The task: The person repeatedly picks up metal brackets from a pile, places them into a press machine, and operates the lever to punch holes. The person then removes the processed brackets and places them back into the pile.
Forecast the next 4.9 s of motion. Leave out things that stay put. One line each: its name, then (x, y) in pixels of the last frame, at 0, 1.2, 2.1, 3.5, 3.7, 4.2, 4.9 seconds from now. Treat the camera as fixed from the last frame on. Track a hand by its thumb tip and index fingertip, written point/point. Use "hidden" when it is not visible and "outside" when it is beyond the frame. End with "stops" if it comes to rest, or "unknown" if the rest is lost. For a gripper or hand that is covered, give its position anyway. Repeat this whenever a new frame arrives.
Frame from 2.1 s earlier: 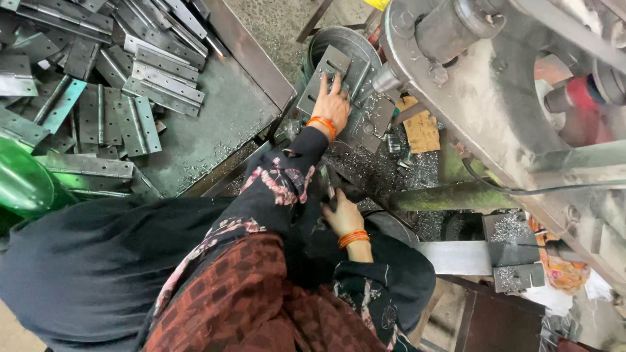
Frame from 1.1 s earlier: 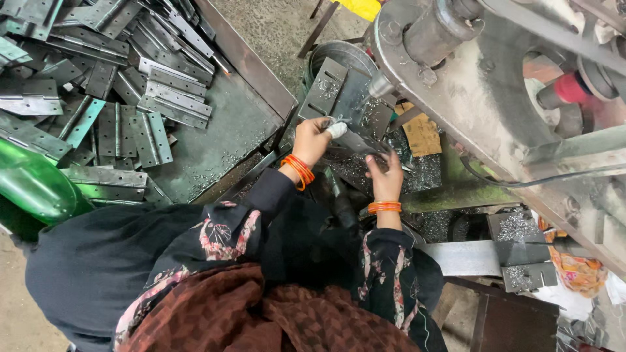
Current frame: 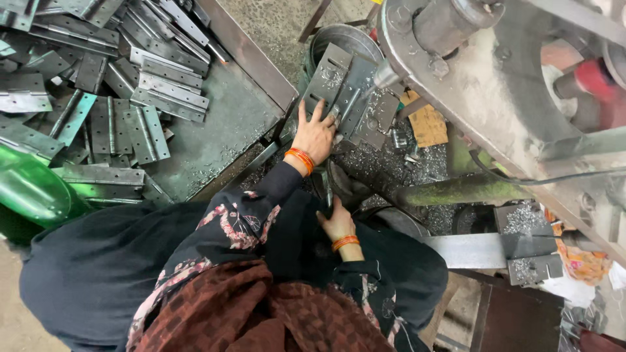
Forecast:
metal press lever handle: (326, 189) (332, 176) (330, 165) (331, 167) (332, 167) (330, 167) (334, 177)
steel hinge bracket: (349, 108) (355, 83) hidden hidden hidden hidden hidden
steel hinge bracket: hidden hidden hidden hidden hidden (286, 92) (351, 88)
left hand: (330, 137)/(330, 130) (344, 119)/(339, 107) (158, 115)/(129, 114) (211, 147)/(199, 134) (214, 139)/(204, 132) (295, 106)/(286, 88) (336, 134)/(344, 122)
right hand: (317, 215)/(335, 196) (329, 200)/(343, 185) (326, 201)/(344, 183) (326, 204)/(340, 193) (327, 204)/(341, 192) (328, 204)/(344, 188) (329, 207)/(346, 189)

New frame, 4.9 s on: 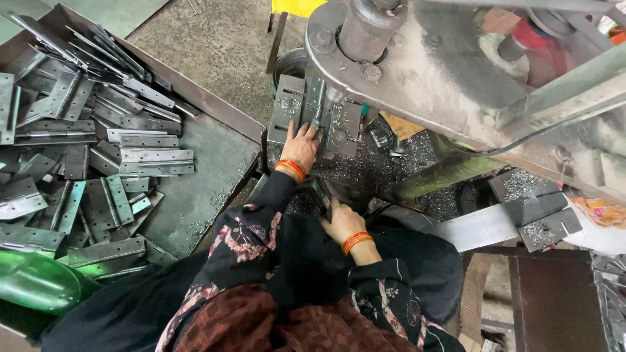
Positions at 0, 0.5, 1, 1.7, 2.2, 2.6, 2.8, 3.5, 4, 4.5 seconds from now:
steel hinge bracket: (313, 106) (318, 108) (314, 112) (318, 96) (318, 95) (318, 92) (315, 95) (307, 148) (335, 141) (310, 130)
left hand: (312, 152)/(316, 138) (307, 146)/(304, 139) (308, 137)/(307, 127) (313, 127)/(308, 120) (311, 124)/(307, 116) (312, 124)/(309, 112) (309, 128)/(305, 118) (298, 167)/(300, 158) (308, 134)/(306, 127) (305, 160)/(305, 145)
right hand: (322, 221)/(335, 200) (322, 218)/(333, 196) (319, 223)/(331, 202) (321, 211)/(332, 193) (320, 217)/(331, 199) (312, 230)/(321, 214) (318, 223)/(328, 205) (316, 217)/(328, 201) (353, 149)/(357, 143) (320, 177)/(322, 157)

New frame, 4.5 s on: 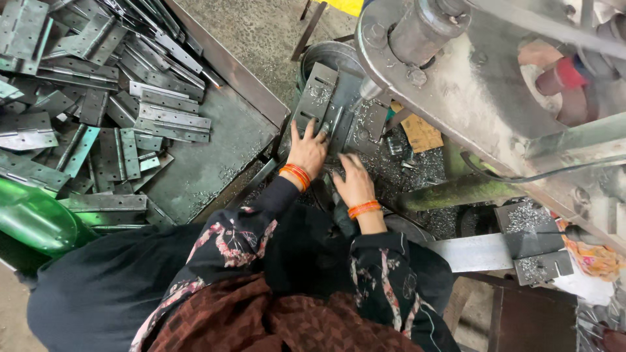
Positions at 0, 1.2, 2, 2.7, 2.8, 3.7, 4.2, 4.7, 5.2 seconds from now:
metal press lever handle: (333, 194) (327, 194) (328, 190) (321, 194) (318, 199) (306, 173) stops
steel hinge bracket: (335, 125) (339, 114) (345, 102) (349, 93) (348, 94) (344, 86) stops
bunch of steel hinge brackets: (171, 112) (171, 112) (171, 112) (171, 112) (171, 112) (171, 112) (171, 112) (192, 124) (214, 118)
left hand: (323, 154)/(326, 139) (329, 136)/(328, 125) (337, 125)/(334, 121) (337, 123)/(333, 117) (339, 124)/(334, 117) (160, 137)/(147, 125) (153, 127)/(139, 129) (183, 135)/(165, 129) (214, 132)/(206, 116)
right hand: (336, 174)/(341, 154) (325, 216)/(340, 198) (328, 212)/(340, 195) (318, 223)/(333, 205) (315, 227)/(329, 211) (326, 209)/(337, 190) stops

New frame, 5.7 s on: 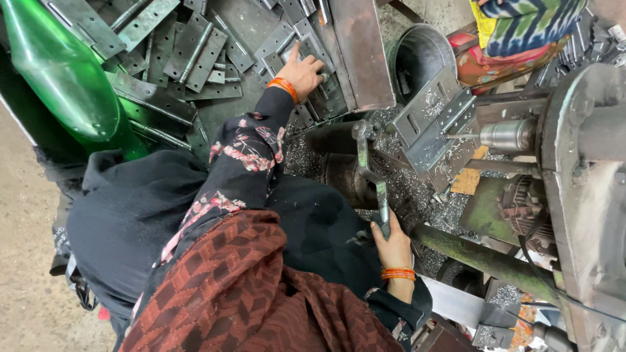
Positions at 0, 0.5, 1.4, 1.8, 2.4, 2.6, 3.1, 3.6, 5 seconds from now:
metal press lever handle: (376, 179) (377, 180) (391, 204) (394, 206) (393, 209) (393, 208) (366, 198) (377, 197) (369, 200)
steel hinge bracket: hidden (306, 87) (412, 132) (428, 154) (422, 154) (424, 154) (426, 145) (445, 128) (454, 118)
bunch of steel hinge brackets: (298, 57) (306, 54) (342, 74) stops
left hand: (301, 90)/(318, 79) (303, 72)/(310, 64) (411, 138)/(425, 116) (397, 175)/(400, 157) (389, 165)/(384, 158) (396, 160)/(391, 153) (391, 162)/(399, 150) (417, 145)/(414, 135) (423, 137)/(427, 124)
right hand: (374, 223)/(389, 206) (374, 222)/(388, 207) (369, 221)/(386, 209) (368, 223)/(387, 212) (369, 223)/(389, 210) (368, 225)/(390, 211) (334, 227)/(357, 215) (346, 220)/(370, 208) (341, 222)/(362, 213)

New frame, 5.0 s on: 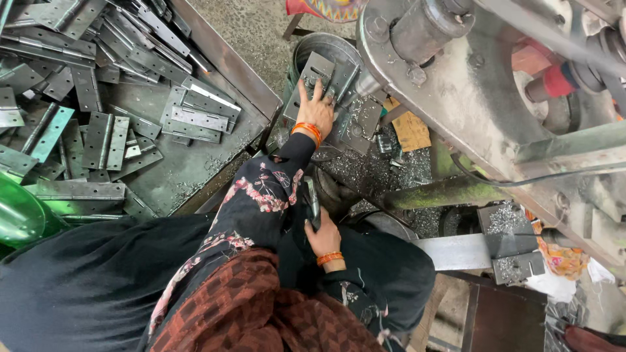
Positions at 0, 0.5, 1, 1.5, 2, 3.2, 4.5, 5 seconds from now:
metal press lever handle: (310, 188) (322, 181) (324, 181) (326, 184) (326, 184) (315, 185) (316, 183) (308, 170)
steel hinge bracket: (346, 85) (341, 94) (328, 126) (359, 145) (331, 116) (340, 98) (345, 81) (346, 81)
left hand: (331, 114)/(331, 102) (329, 129)/(322, 120) (313, 151)/(316, 139) (336, 132)/(332, 124) (316, 154)/(317, 132) (323, 127)/(323, 118) (323, 115)/(321, 98) (209, 130)/(211, 119)
right hand: (305, 220)/(322, 202) (318, 204)/(331, 192) (318, 206)/(333, 192) (369, 156)/(378, 145) (327, 155)/(326, 138) (309, 218)/(327, 200) (311, 213)/(328, 195) (320, 205)/(333, 186)

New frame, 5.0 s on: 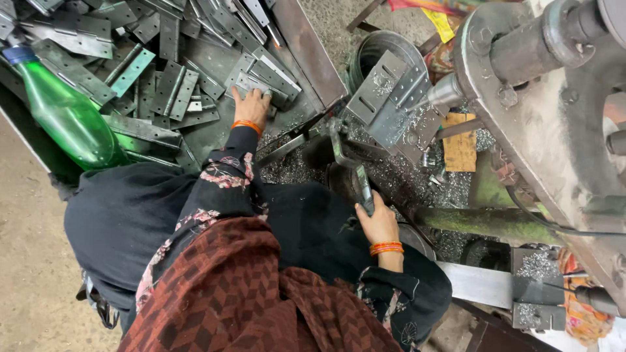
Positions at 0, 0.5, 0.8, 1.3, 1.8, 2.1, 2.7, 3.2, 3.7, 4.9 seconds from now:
metal press lever handle: (356, 167) (357, 166) (358, 168) (359, 169) (360, 167) (358, 169) (361, 169) (360, 171) (367, 170) (363, 179)
steel hinge bracket: (256, 91) (258, 93) (259, 96) (258, 114) (256, 122) (260, 124) (261, 122) (248, 125) (289, 91) (406, 115)
left hand: (263, 107)/(268, 97) (257, 122)/(268, 101) (254, 114)/(266, 93) (258, 127)/(267, 110) (257, 126)/(262, 107) (262, 134)/(263, 110) (258, 130)/(259, 114) (244, 126)/(244, 115) (289, 103)/(278, 88) (378, 134)/(379, 125)

